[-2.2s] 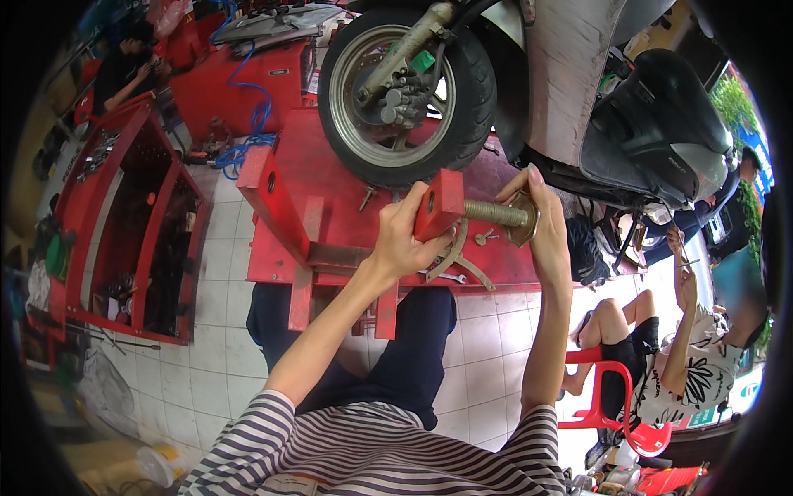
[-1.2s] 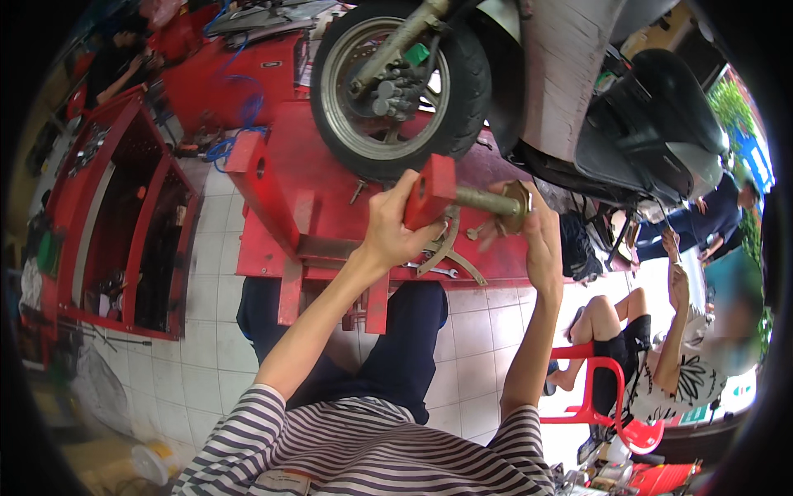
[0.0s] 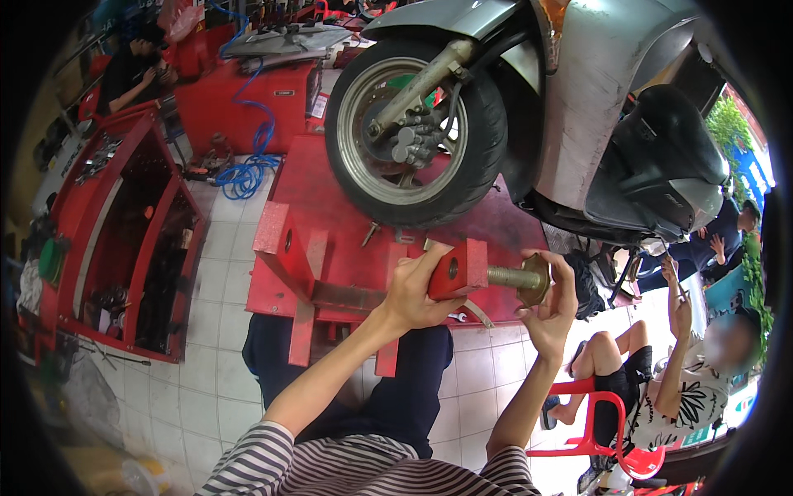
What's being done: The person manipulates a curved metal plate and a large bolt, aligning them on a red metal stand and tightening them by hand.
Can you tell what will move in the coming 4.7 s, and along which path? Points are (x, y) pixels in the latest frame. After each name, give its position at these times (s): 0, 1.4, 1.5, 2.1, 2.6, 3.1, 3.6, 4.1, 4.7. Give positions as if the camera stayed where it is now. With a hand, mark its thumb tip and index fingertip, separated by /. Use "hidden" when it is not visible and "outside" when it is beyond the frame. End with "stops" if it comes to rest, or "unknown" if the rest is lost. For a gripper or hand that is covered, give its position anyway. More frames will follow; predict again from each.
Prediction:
right hand: (544, 298)/(534, 246) (546, 281)/(543, 238) (555, 284)/(550, 234) (559, 290)/(558, 240) (538, 291)/(557, 244) (558, 294)/(558, 244) (530, 291)/(550, 246) (530, 292)/(562, 250) (526, 310)/(545, 256)

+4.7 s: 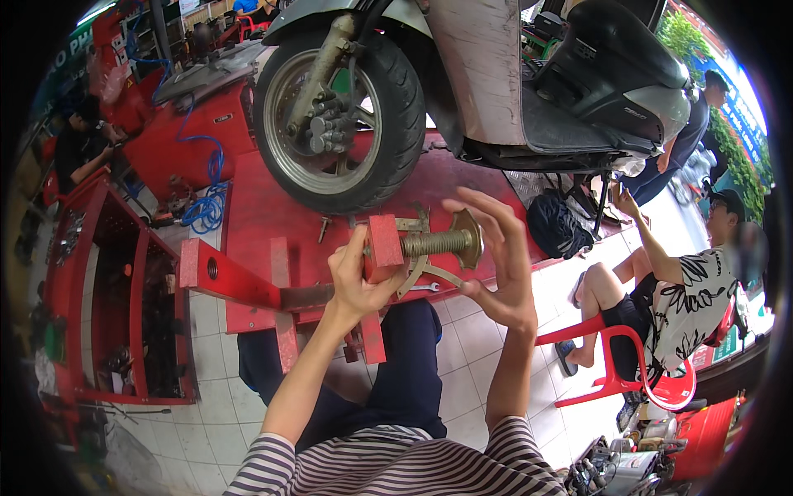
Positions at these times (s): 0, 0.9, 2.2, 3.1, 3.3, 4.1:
large threaded bolt with flanged head: (444, 242) (441, 233) (437, 232) (432, 229) (431, 230) (430, 237)
right hand: (459, 268)/(466, 203) (451, 257)/(473, 192) (456, 247)/(474, 188) (446, 255)/(471, 184) (454, 254)/(474, 185) (465, 244)/(452, 204)

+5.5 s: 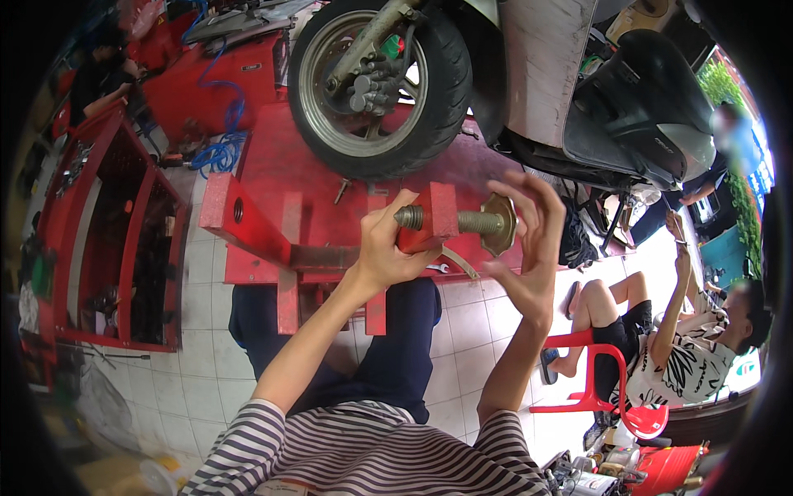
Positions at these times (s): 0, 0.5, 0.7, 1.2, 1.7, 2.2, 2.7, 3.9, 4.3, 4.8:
left hand: (441, 241)/(431, 206) (440, 241)/(431, 206) (440, 243)/(429, 204) (438, 239)/(431, 210) (439, 243)/(428, 215) (445, 251)/(435, 210) (446, 252)/(437, 214) (439, 239)/(435, 211) (446, 257)/(437, 216) (448, 258)/(437, 217)
right hand: (509, 236)/(534, 169) (519, 250)/(517, 180) (512, 233)/(512, 182) (503, 240)/(511, 180) (550, 240)/(491, 213) (482, 240)/(488, 201) (469, 257)/(505, 180) (491, 277)/(514, 181) (504, 262)/(477, 201) (486, 268)/(507, 183)

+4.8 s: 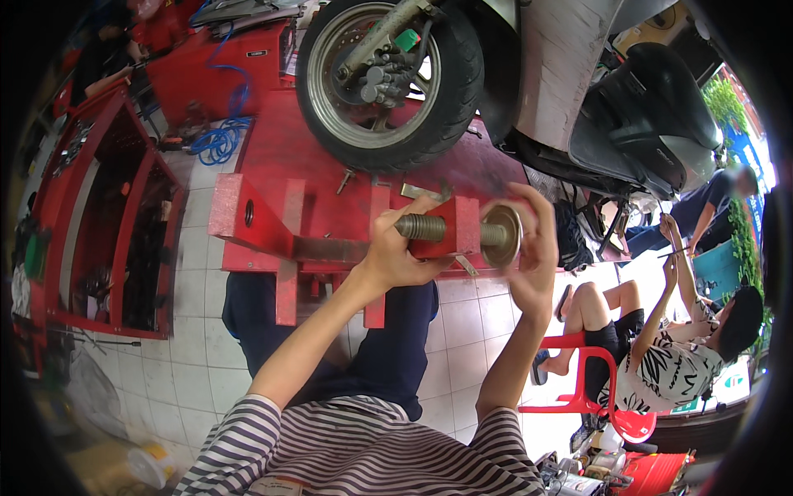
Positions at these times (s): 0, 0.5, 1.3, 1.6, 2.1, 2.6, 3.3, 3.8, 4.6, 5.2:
large threaded bolt with flanged head: (481, 233) (483, 231) (480, 235) (479, 220) (478, 222) (473, 212) (465, 144) stops
large threaded bolt with flanged head: hidden hidden hidden hidden hidden hidden hidden (431, 223) (445, 230) (444, 235)
left hand: (456, 254)/(449, 213) (457, 252)/(450, 211) (454, 252)/(448, 211) (449, 234)/(448, 205) (442, 236)/(445, 204) (443, 234)/(436, 209) (444, 209)/(431, 179) (442, 181)/(424, 160) (450, 239)/(441, 215) (427, 234)/(436, 224)
right hand: (498, 265)/(521, 185) (527, 258)/(498, 193) (502, 265)/(507, 184) (484, 239)/(530, 172) (476, 236)/(518, 175) (472, 236)/(520, 177) (486, 239)/(473, 216) (457, 252)/(461, 244) (432, 231)/(445, 215) (431, 236)/(437, 221)

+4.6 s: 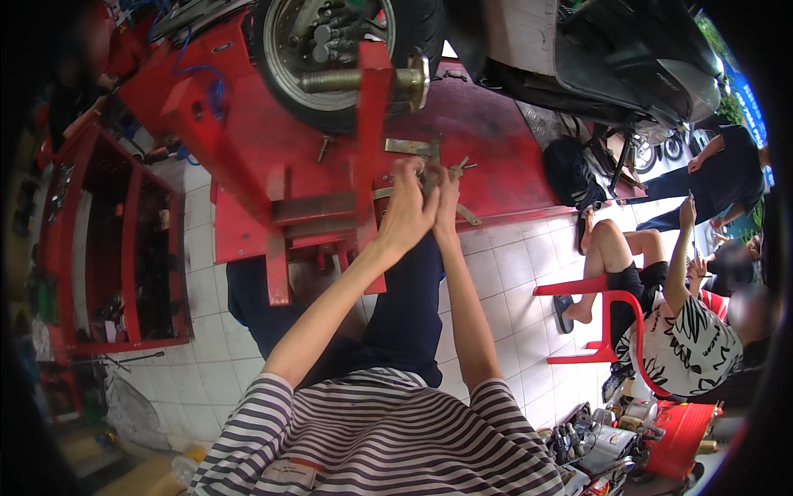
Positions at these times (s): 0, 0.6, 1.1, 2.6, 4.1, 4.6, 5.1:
large threaded bolt with flanged head: (428, 181) (429, 187) (430, 176) (172, 235) (144, 178) (137, 177) (133, 174)
left hand: (435, 190)/(420, 165) (413, 188)/(421, 176) (420, 193)/(426, 174) (177, 232)/(199, 223) (177, 189)/(154, 175) (176, 183)/(145, 159) (157, 178)/(137, 137)
right hand: (420, 184)/(432, 164) (420, 190)/(423, 172) (433, 192)/(443, 161) (197, 156)/(218, 147) (226, 178)/(238, 168) (216, 184)/(228, 154) (169, 173)/(185, 86)

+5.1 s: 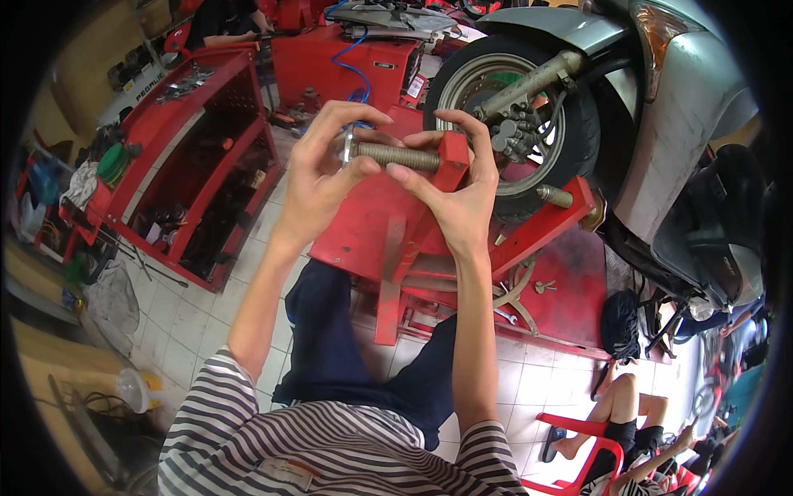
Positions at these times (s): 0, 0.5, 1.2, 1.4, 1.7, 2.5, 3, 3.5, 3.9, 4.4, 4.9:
left hand: (393, 172)/(382, 119) (363, 181)/(366, 108) (352, 151)/(359, 127) (354, 150)/(361, 130) (352, 172)/(360, 118) (361, 186)/(359, 111) (347, 135)/(369, 136) (357, 184)/(370, 103) (356, 190)/(363, 125) (363, 179)/(357, 100) (360, 178)/(362, 113)
right hand: (392, 172)/(442, 115) (396, 162)/(452, 127) (388, 178)/(421, 143) (396, 170)/(432, 123) (395, 164)/(433, 124) (392, 168)/(434, 124) (392, 169)/(435, 124) (400, 162)/(430, 130) (405, 159)/(429, 134) (401, 159)/(424, 141) (398, 161)/(422, 138)

